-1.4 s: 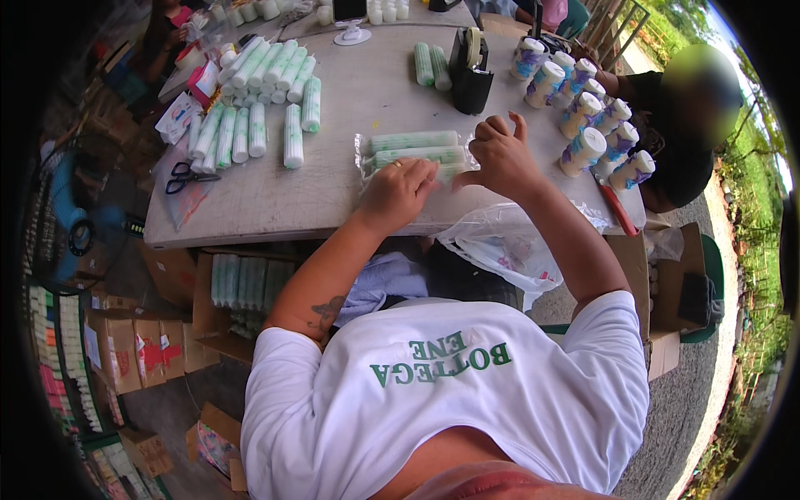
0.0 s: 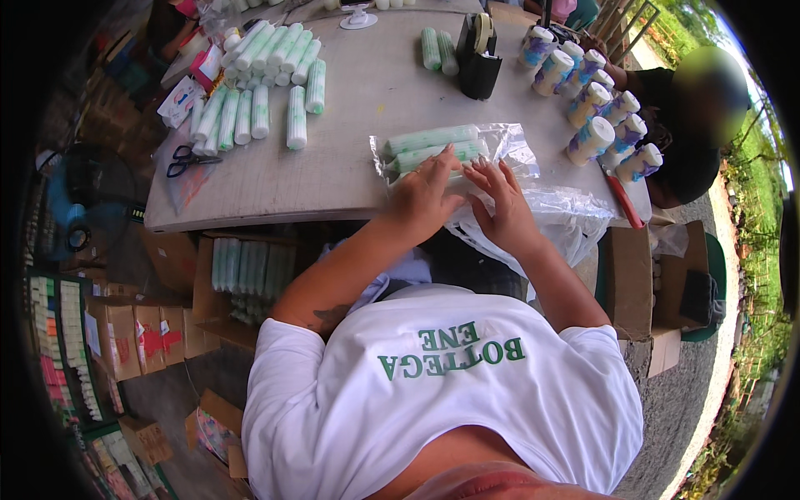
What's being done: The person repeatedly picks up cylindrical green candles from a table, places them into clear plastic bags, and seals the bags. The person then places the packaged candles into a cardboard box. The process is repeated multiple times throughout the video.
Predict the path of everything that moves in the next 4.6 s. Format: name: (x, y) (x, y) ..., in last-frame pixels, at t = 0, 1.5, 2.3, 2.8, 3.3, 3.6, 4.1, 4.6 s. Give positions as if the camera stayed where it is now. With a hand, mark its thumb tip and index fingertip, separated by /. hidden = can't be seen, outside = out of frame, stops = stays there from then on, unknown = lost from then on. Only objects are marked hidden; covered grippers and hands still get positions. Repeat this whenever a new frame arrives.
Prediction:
clear bag of three green candles: (435, 155) (423, 159) (436, 161) (434, 205) (440, 128) (447, 131) (450, 135) (448, 127)
left hand: (461, 198)/(459, 164) (389, 203)/(384, 205) (405, 155)/(400, 140) (418, 230)/(417, 208) (435, 114)/(428, 89) (443, 85)/(445, 85) (449, 91)/(445, 90) (409, 69)/(386, 22)
right hand: (474, 200)/(482, 160) (437, 182)/(457, 161) (435, 204)/(449, 192) (456, 244)/(449, 221) (460, 133)/(451, 105) (482, 102)/(474, 83) (485, 86)/(472, 84) (508, 66)/(487, 59)

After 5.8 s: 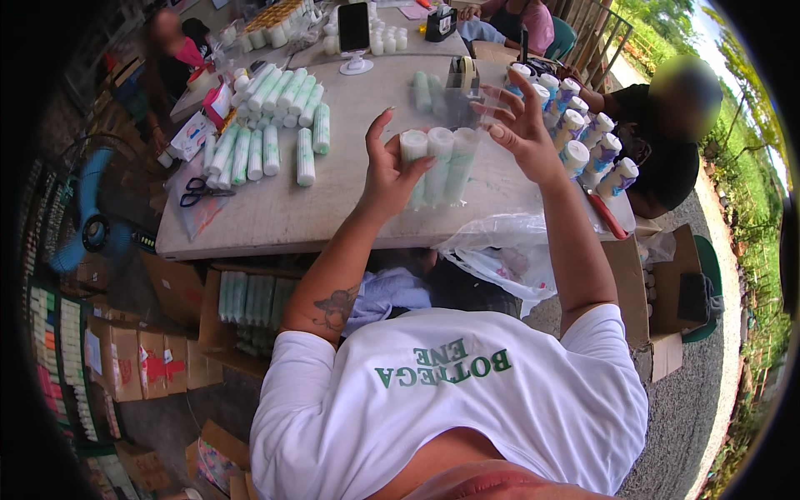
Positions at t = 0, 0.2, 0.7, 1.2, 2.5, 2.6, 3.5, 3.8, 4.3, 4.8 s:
left hand: (431, 159)/(390, 111) (427, 151)/(388, 105) (436, 129)/(435, 91) (441, 122)/(456, 101) (426, 144)/(433, 137) (433, 145)/(438, 134) (427, 141)/(433, 127) (428, 144)/(432, 137) (426, 148)/(431, 142) (420, 150)/(424, 143)
right hand: (492, 125)/(508, 73) (456, 152)/(482, 115) (453, 139)/(457, 108) (454, 128)/(460, 119) (471, 143)/(460, 138) (463, 144)/(455, 136) (460, 137)/(453, 129) (463, 143)/(455, 136) (459, 151)/(448, 143) (459, 150)/(455, 142)

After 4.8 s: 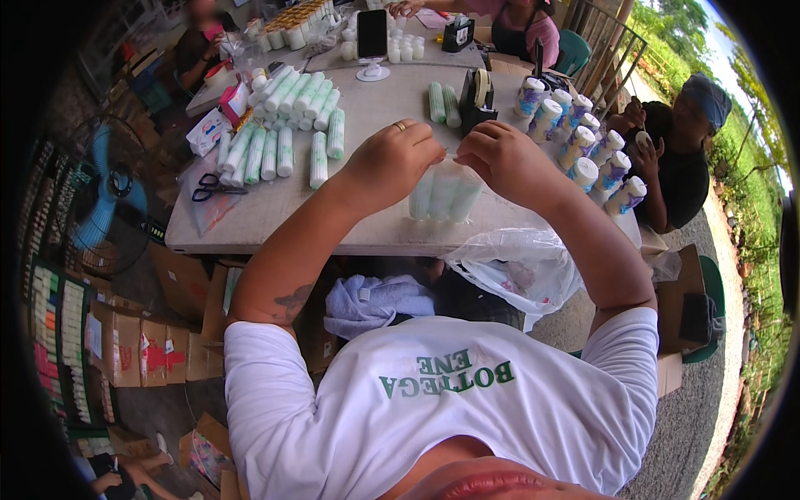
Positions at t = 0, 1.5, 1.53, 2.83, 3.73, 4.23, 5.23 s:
clear bag of three green candles: (445, 189) (443, 176) (442, 176) (444, 167) (448, 145) (445, 152) (443, 139)
left hand: (432, 161)/(436, 155) (441, 168)/(444, 156) (441, 167)/(444, 155) (432, 180)/(433, 159) (446, 169)/(438, 151) (438, 165)/(432, 145) (450, 169)/(431, 121)
right hand: (469, 163)/(466, 155) (489, 137)/(487, 142) (490, 138)/(488, 142) (487, 96)/(486, 100) (453, 147)/(465, 155) (486, 100)/(488, 109) (446, 136)/(450, 143)

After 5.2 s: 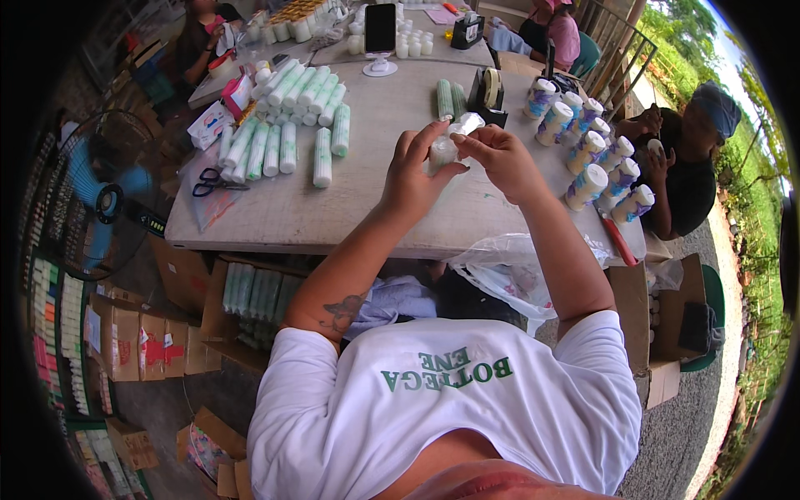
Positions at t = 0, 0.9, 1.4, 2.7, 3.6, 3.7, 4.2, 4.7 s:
clear bag of three green candles: (452, 141) (451, 151) (440, 158) (430, 158) (225, 326) (236, 333) (232, 344) (290, 363)
left hand: (459, 172)/(440, 122) (457, 182)/(434, 134) (430, 171)/(434, 162) (418, 162)/(426, 159) (227, 326)/(223, 326) (235, 336)/(230, 335) (223, 340)/(217, 346) (279, 354)/(276, 363)
right hand: (455, 138)/(459, 146) (462, 165)/(468, 174) (465, 170)/(455, 169) (455, 178)/(450, 168) (472, 183)/(472, 176) (475, 182)/(475, 174) (487, 178)/(485, 168) (488, 178)/(485, 168)

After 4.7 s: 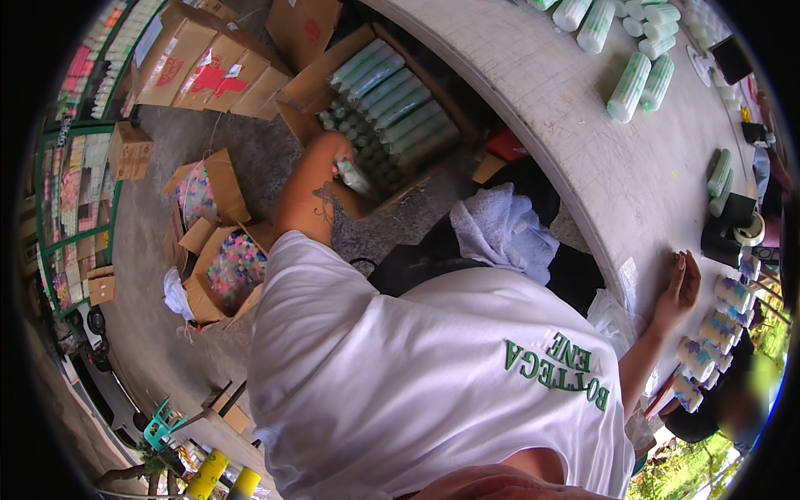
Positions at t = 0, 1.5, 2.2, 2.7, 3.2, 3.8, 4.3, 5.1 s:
left hand: (351, 162)/(340, 167) (382, 201)/(378, 195) (378, 196)/(377, 188) (375, 196)/(373, 182) (374, 199)/(380, 179) (362, 184)/(359, 181) (363, 182)/(363, 182) (375, 197)/(365, 178)

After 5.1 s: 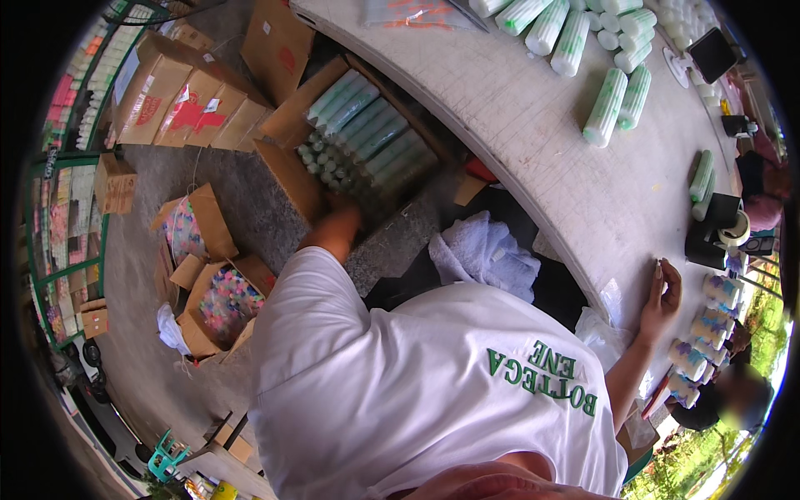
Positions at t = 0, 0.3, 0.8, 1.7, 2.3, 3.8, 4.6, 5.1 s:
left hand: (358, 227)/(347, 207) (326, 217)/(320, 189) (370, 156)/(336, 118) (396, 13)/outside outside outside outside outside

